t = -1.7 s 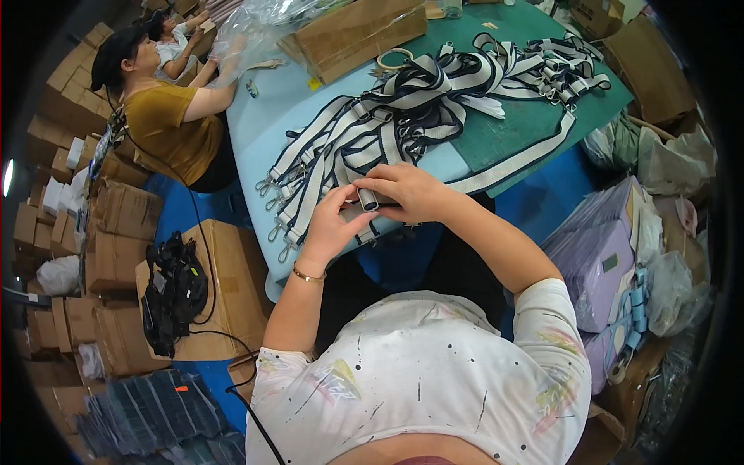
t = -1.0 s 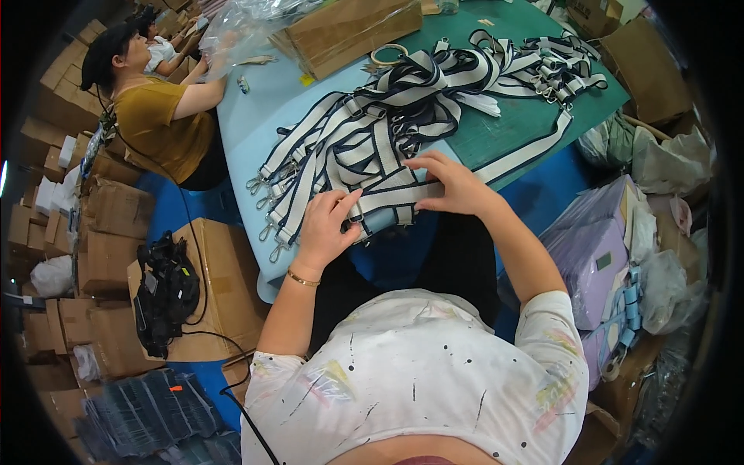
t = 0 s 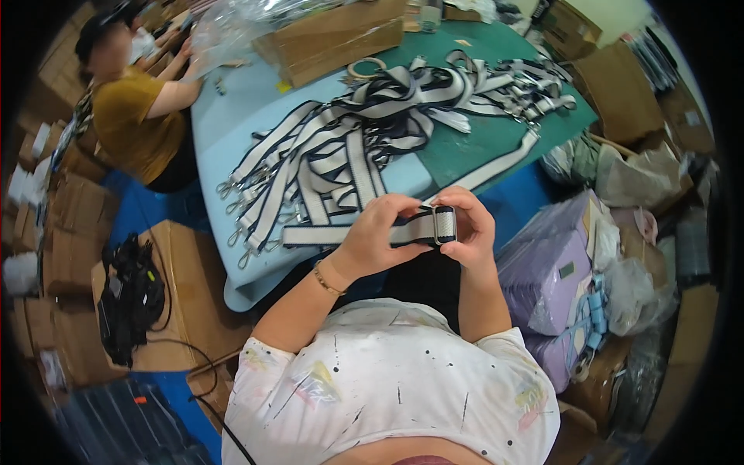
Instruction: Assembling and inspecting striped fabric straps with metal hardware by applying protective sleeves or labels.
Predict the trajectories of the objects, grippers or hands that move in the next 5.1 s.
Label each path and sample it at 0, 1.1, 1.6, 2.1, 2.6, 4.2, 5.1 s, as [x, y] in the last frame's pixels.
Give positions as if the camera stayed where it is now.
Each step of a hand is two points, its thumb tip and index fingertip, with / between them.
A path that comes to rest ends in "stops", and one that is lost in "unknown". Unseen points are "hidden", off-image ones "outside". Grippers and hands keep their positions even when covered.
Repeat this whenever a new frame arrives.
white and navy striped strap with metal hardware: [428, 227] [449, 195] [444, 218] [361, 253] [369, 207] [406, 194] [400, 195]
left hand: [422, 247]/[416, 211] [409, 264]/[406, 237] [359, 297]/[364, 283] [328, 290]/[335, 263] [278, 275]/[285, 265] [286, 223]/[282, 207] [289, 237]/[277, 203]
right hand: [435, 250]/[437, 199] [505, 176]/[486, 130] [554, 162]/[515, 129] [360, 277]/[353, 231] [488, 153]/[458, 133] [332, 223]/[318, 200] [317, 221]/[302, 200]

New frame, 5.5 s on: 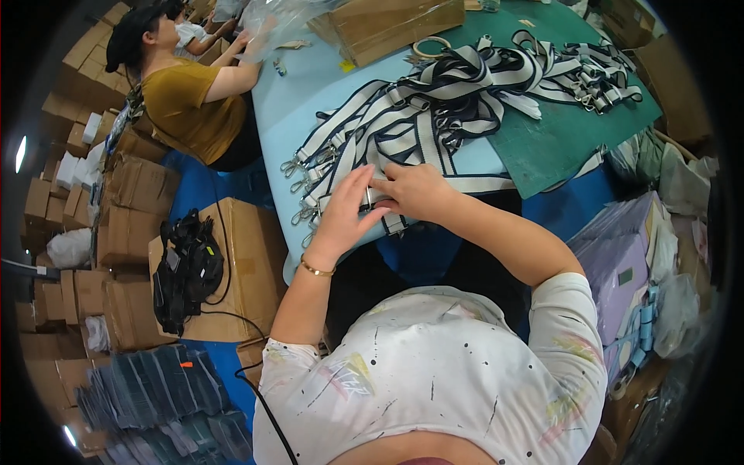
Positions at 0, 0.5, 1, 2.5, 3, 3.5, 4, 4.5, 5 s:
white and navy striped strap with metal hardware: [471, 184] [419, 193] [418, 192] [440, 282] [439, 287] [446, 241] [446, 242] [438, 270] [436, 307]
left hand: [383, 211]/[372, 170] [381, 209]/[388, 177] [382, 205]/[381, 183] [407, 303]/[402, 290] [406, 310]/[393, 301] [417, 244]/[411, 259] [417, 244]/[408, 258] [406, 276]/[410, 263] [414, 316]/[429, 299]
right hand: [384, 207]/[380, 185] [440, 205]/[421, 185] [440, 204]/[423, 176] [477, 293]/[479, 276] [467, 300]/[485, 283] [469, 241]/[493, 235] [468, 242]/[488, 242] [462, 273]/[480, 262] [451, 314]/[440, 280]

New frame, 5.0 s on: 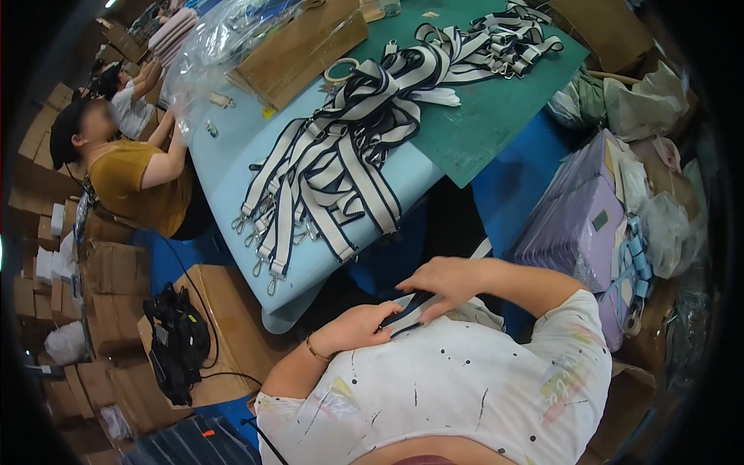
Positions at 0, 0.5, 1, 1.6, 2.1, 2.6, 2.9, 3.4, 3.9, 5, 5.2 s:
white and navy striped strap with metal hardware: [409, 316] [404, 306] [434, 291] [436, 290] [436, 290] [434, 293] [436, 290] [436, 292] [434, 291] [409, 235] [408, 232]
white protective wrapping strip: hidden hidden hidden hidden hidden hidden [437, 101] [432, 108] [437, 104] [436, 261] [433, 280]
left hand: [391, 330]/[400, 311] [403, 317]/[400, 308] [408, 313]/[411, 305] [406, 314]/[408, 306] [405, 315]/[407, 308] [408, 314]/[409, 306] [406, 313]/[407, 306] [409, 313]/[411, 306] [407, 312]/[410, 305] [374, 256]/[381, 253] [374, 250]/[381, 249]
right hand: [425, 318]/[406, 289] [409, 313]/[416, 300] [452, 109]/[456, 100] [453, 107]/[457, 108] [446, 107]/[448, 106] [450, 109]/[447, 102] [448, 109]/[452, 106] [437, 116]/[440, 111] [450, 114]/[448, 108] [435, 279]/[427, 271] [438, 295]/[424, 290]

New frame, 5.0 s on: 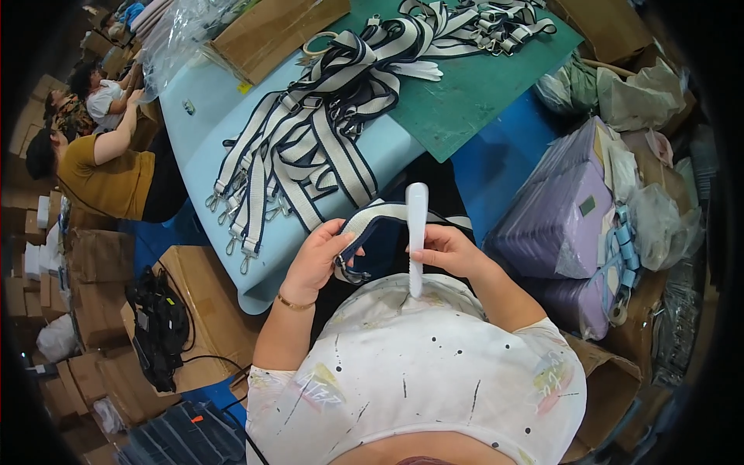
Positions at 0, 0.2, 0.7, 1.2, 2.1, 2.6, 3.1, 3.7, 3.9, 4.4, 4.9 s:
white and navy striped strap with metal hardware: [388, 210] [387, 208] [407, 214] [405, 214] [360, 186] [366, 186] [391, 199] [376, 151] [407, 124] [376, 149] [388, 129]
white protective wrapping strip: [416, 238] [413, 258] [365, 216] [355, 211] [313, 199] [307, 204] [310, 206] [309, 201] [305, 203] [308, 203] [307, 188]
left hand: [350, 232]/[358, 229] [351, 225]/[359, 224] [373, 241]/[379, 233] [365, 239]/[360, 214] [306, 195]/[308, 185] [298, 197]/[300, 182] [307, 207]/[309, 192] [300, 201]/[303, 184] [297, 201]/[299, 186] [299, 199]/[302, 182] [309, 198]/[306, 177]
right hand: [414, 257]/[407, 249] [418, 274]/[403, 269] [385, 248]/[384, 239] [379, 242]/[373, 232] [348, 221]/[335, 212] [353, 218]/[343, 210] [476, 198]/[477, 194] [438, 81]/[442, 73] [358, 156]/[346, 149] [329, 220]/[321, 217] [306, 194]/[310, 175]

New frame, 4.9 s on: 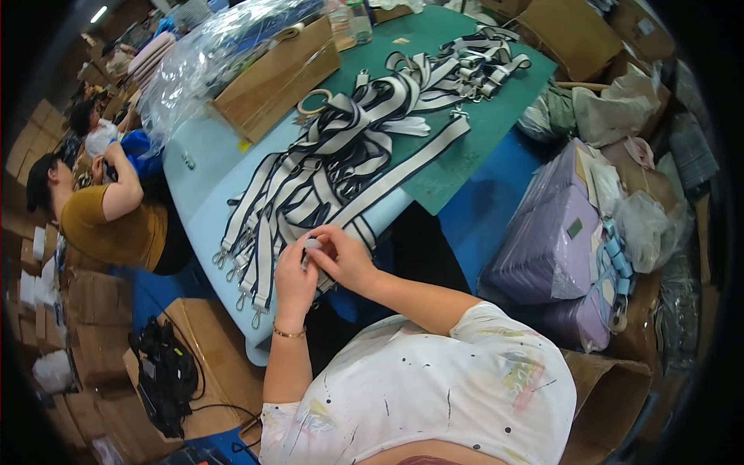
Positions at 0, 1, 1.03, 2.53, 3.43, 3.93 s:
white and navy striped strap with metal hardware: [384, 186] [371, 183] stops
white protective wrapping strip: [312, 245] [303, 242] [303, 240] [301, 234] [304, 239] [307, 244]
left hand: [314, 255]/[309, 235] [311, 256]/[308, 251] [309, 256]/[307, 251] [304, 249]/[303, 242] [301, 248]/[303, 236] [303, 254]/[302, 244]

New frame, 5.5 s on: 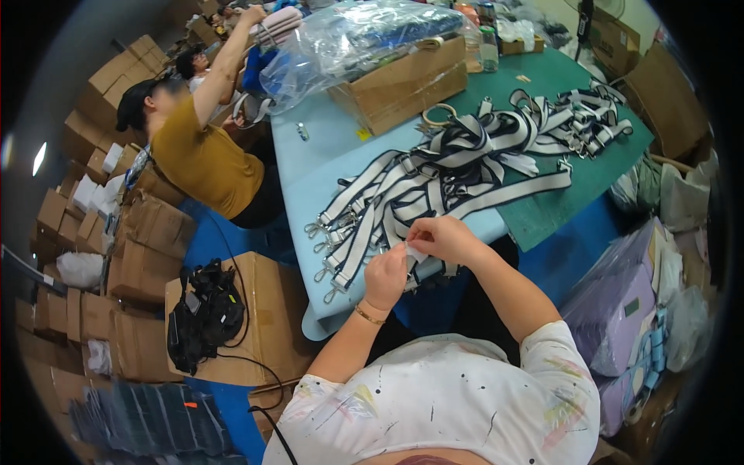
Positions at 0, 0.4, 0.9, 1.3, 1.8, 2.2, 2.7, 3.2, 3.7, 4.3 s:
white protective wrapping strip: [414, 251] [412, 248] [409, 246] [410, 230] [417, 232] stops
left hand: [403, 254]/[402, 249] [404, 251]/[401, 248] [401, 245]/[397, 241] [401, 233]/[401, 224] [409, 237]/[410, 234] [408, 240]/[406, 231] [421, 231]/[420, 232] [418, 243]/[414, 230] [415, 227]/[411, 219] [417, 243]/[412, 231]
right hand: [412, 244]/[412, 241] [405, 240]/[410, 236] [403, 234]/[404, 220] [404, 215]/[412, 204] [407, 217]/[413, 206] [408, 211]/[417, 201] [409, 219]/[418, 208] [412, 207]/[425, 201] [410, 216]/[417, 207] [412, 211]/[423, 203]

